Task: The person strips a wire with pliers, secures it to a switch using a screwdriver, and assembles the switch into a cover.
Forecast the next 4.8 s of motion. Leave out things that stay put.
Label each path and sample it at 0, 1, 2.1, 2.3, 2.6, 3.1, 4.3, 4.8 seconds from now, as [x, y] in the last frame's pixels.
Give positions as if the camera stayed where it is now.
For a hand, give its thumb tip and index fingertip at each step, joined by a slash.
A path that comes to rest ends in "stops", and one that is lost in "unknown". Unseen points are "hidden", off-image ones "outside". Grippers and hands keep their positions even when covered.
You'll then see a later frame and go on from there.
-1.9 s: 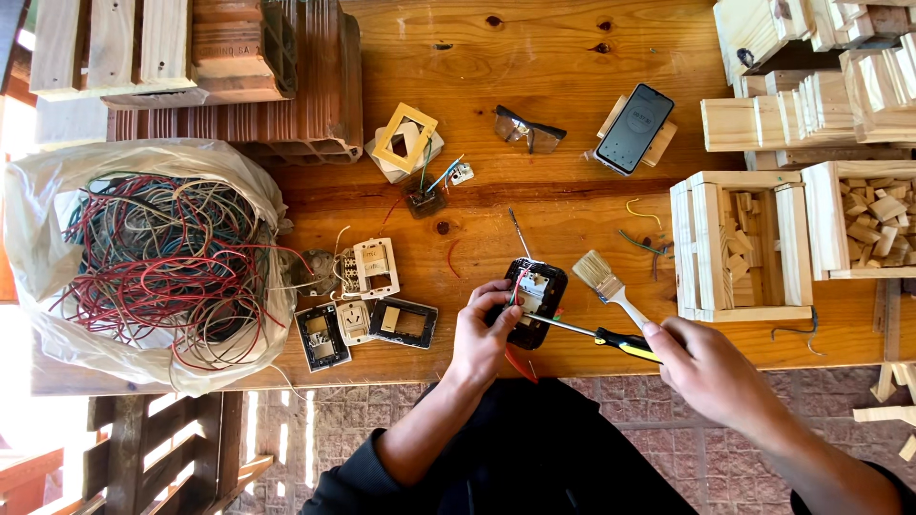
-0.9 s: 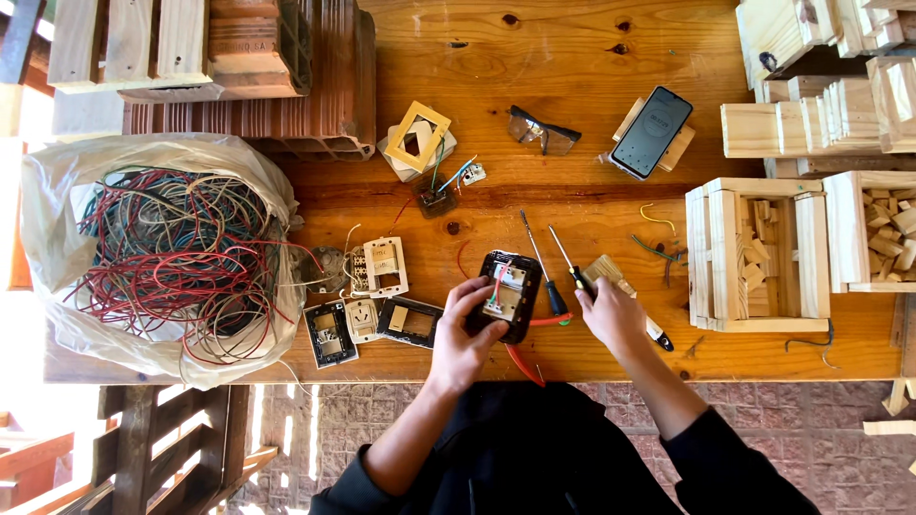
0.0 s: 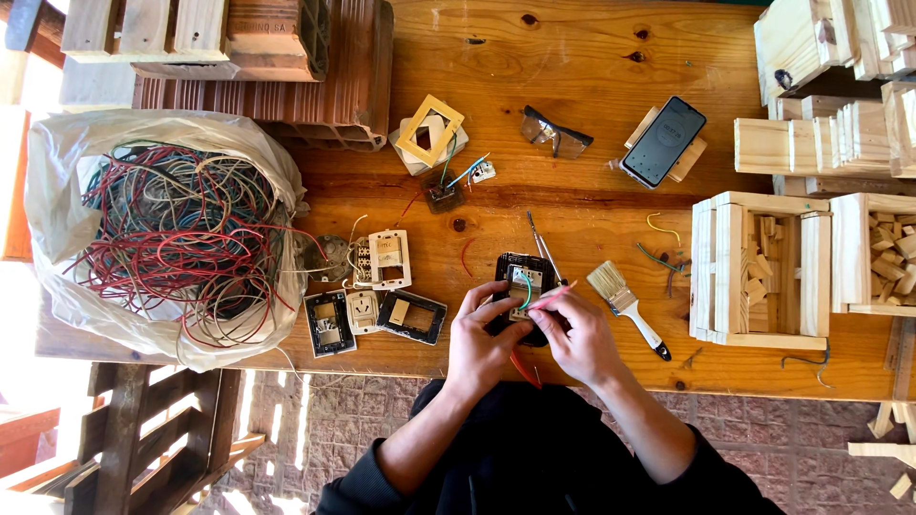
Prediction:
black electrical switch assembly: [522, 293] [531, 295] [535, 313] [522, 321] [502, 306] [529, 303] [548, 305] [547, 307]
yellow and black screwdriver: [554, 269] [554, 269] [554, 269] [554, 269] [554, 269] [566, 282] [645, 341] [637, 349]
short red wire: [554, 292] [551, 291] [490, 293] [472, 309] [453, 292] [478, 292] [501, 296] [499, 297]
left hand: [531, 327]/[520, 301] [536, 325]/[528, 303] [495, 314]/[512, 299] [490, 322]/[514, 300] [488, 301]/[490, 265] [511, 288]/[517, 264] [529, 285]/[534, 261] [526, 287]/[530, 261]
right hand: [533, 309]/[531, 310] [532, 311]/[537, 312] [538, 361]/[533, 346] [529, 375]/[521, 360] [580, 316]/[591, 299] [569, 322]/[579, 301] [689, 372]/[700, 357] [681, 388]/[679, 364]

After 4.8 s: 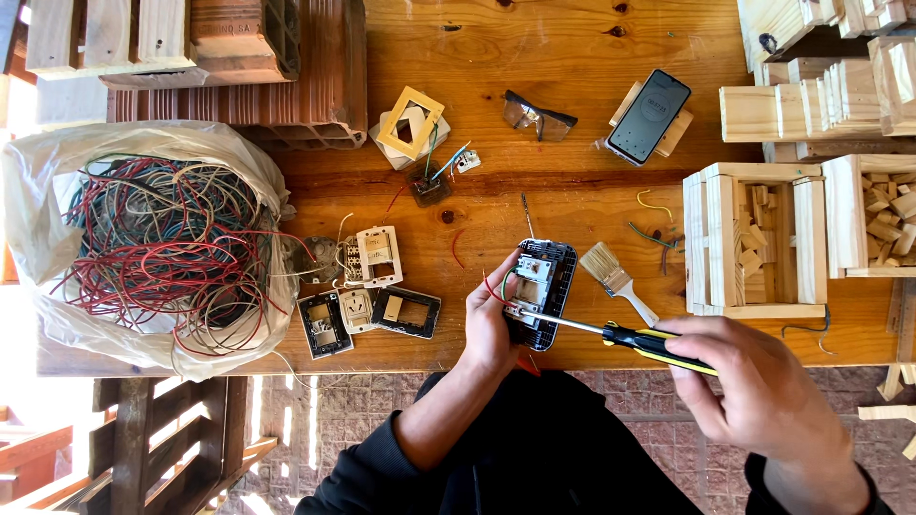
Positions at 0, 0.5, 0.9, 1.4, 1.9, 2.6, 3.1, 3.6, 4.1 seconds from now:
black electrical switch assembly: [540, 295] [534, 297] [532, 298] [530, 299] [535, 300] [533, 289] [535, 288] [534, 281] [528, 281]
yellow and black screwdriver: [615, 335] [595, 346] [594, 346] [591, 353] [597, 355] [605, 353] [613, 348] [615, 341] [609, 338]
short red wire: [491, 288] [488, 293] [488, 295] [487, 298] [492, 297] [508, 304] [513, 305] [531, 312] [527, 309]
right hand: [677, 368]/[673, 343] [673, 393]/[653, 354] [664, 397]/[652, 353] [651, 400]/[647, 360] [648, 402]/[649, 358] [654, 380]/[655, 366] [660, 373]/[652, 379] [674, 346]/[651, 389] [649, 341]/[644, 384]

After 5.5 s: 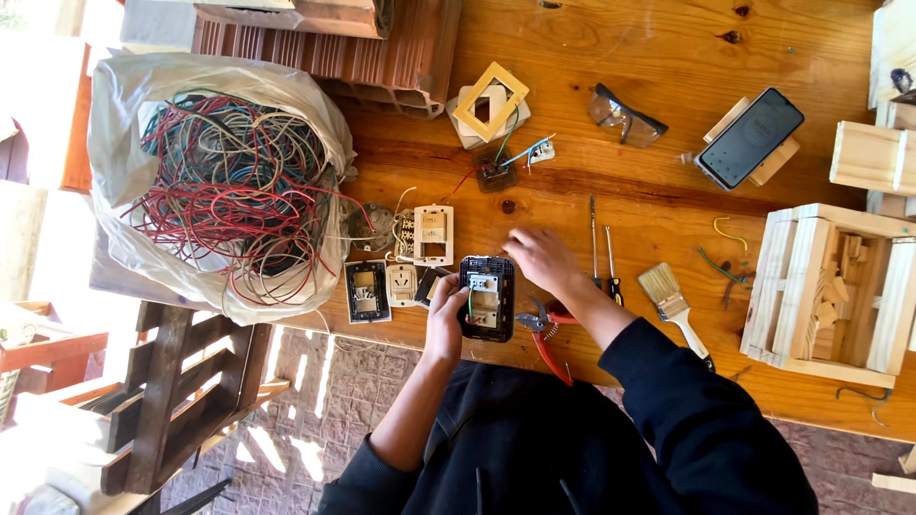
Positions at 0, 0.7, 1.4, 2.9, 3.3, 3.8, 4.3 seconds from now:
black electrical switch assembly: [485, 298] [528, 245] [537, 244] stops
red-handled pliers: [545, 332] [545, 332] [546, 330] [613, 349] [611, 346] stops
short red wire: hidden [591, 288] [554, 263] [607, 308] [612, 310] [607, 309] [605, 311]
left hand: [465, 290]/[470, 280] [511, 231]/[499, 216] [542, 263]/[554, 266] [585, 299]/[579, 305] [588, 294]/[585, 297] [590, 298]/[576, 308] [578, 289]/[575, 300]
right hand: [515, 249]/[509, 249] [599, 282]/[594, 280] [536, 375]/[564, 315] [611, 380]/[583, 350] [610, 375]/[582, 352] [600, 378]/[578, 348] [594, 374]/[581, 348]

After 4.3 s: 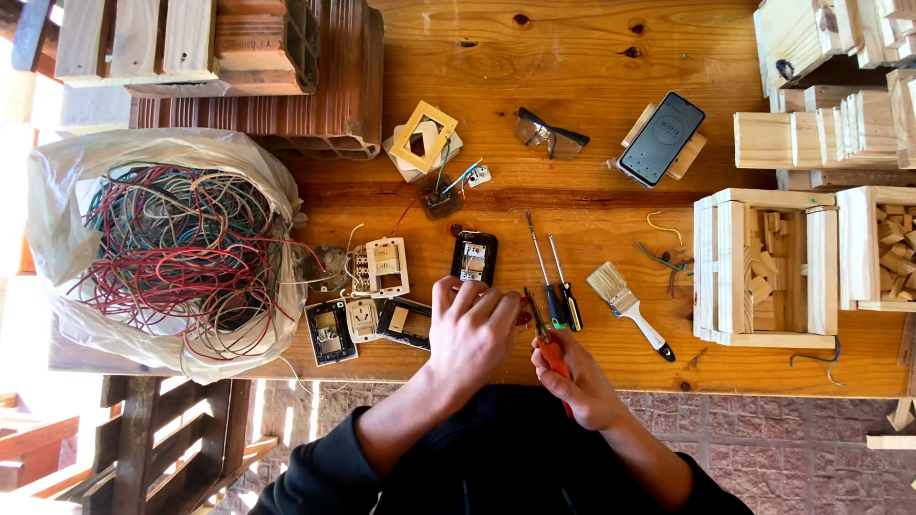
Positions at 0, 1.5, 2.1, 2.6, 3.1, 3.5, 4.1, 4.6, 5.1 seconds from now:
red-handled pliers: [548, 348] [510, 323] [522, 323] stops
left hand: [511, 297]/[509, 307] [508, 305]/[510, 299] [515, 323]/[520, 322] [489, 319]/[508, 325] [504, 310]/[506, 310] [529, 316]/[530, 323] [524, 325]/[532, 319] [531, 314]/[527, 313] [509, 314]/[518, 310]
right hand: [541, 376]/[531, 353] [504, 332]/[528, 302] [528, 325]/[526, 320] [567, 313]/[558, 308] [592, 259]/[592, 245] [540, 311]/[535, 312] [545, 309]/[550, 334] [545, 309]/[543, 312] [536, 303]/[534, 318]

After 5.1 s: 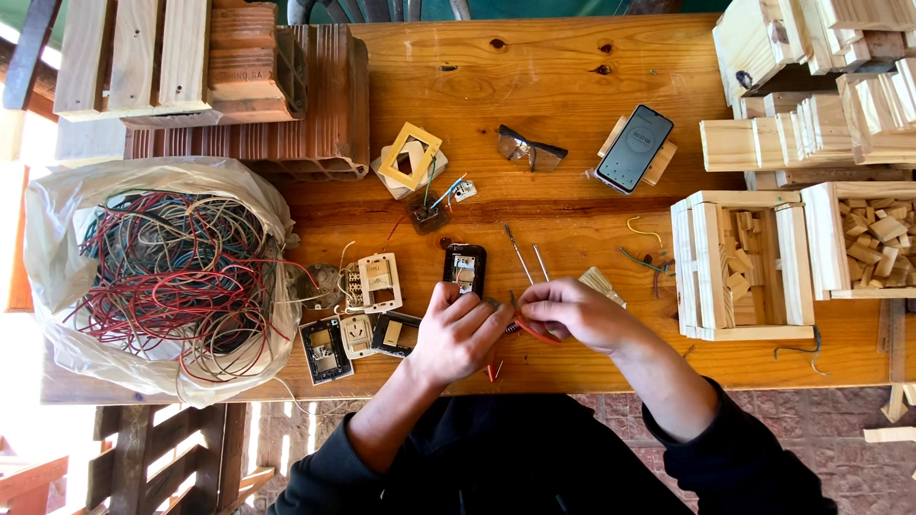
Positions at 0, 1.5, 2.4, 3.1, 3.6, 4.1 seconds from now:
short red wire: [515, 312] hidden hidden [486, 300] [496, 293] [501, 312]
left hand: [496, 317]/[505, 313] [504, 299]/[501, 300] [490, 277]/[499, 278] [468, 271]/[475, 277] [492, 298]/[487, 273] [496, 320]/[498, 324]
right hand: [523, 307]/[522, 322] [550, 279]/[543, 300] [544, 283]/[528, 315] [495, 301]/[492, 290] [508, 302]/[501, 297] [506, 322]/[499, 314]

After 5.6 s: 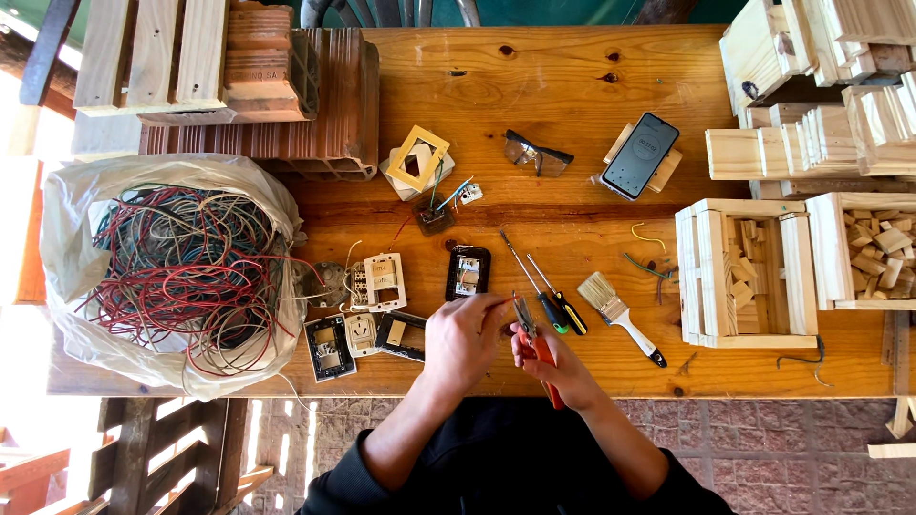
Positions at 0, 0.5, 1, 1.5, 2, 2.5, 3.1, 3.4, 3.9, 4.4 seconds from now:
red-handled pliers: [537, 345] [533, 341] [533, 338] [529, 336] [532, 340] [548, 323] [531, 335] [533, 339] [540, 340] [521, 328]
left hand: [505, 306]/[505, 303] [508, 307]/[509, 308] [506, 308]/[510, 303] [498, 318]/[500, 313] [510, 308]/[513, 318] [500, 350]/[513, 344] [495, 311]/[507, 298] [499, 304]/[505, 297] [500, 304]/[511, 319] [498, 299]/[507, 301]
right hand: [519, 366]/[514, 340] [518, 366]/[510, 343] [515, 356]/[515, 344] [515, 351]/[511, 329] [516, 362]/[514, 332] [532, 335]/[528, 320] [517, 356]/[517, 348] [517, 363]/[517, 351] [523, 365]/[526, 327] [511, 349]/[533, 312]

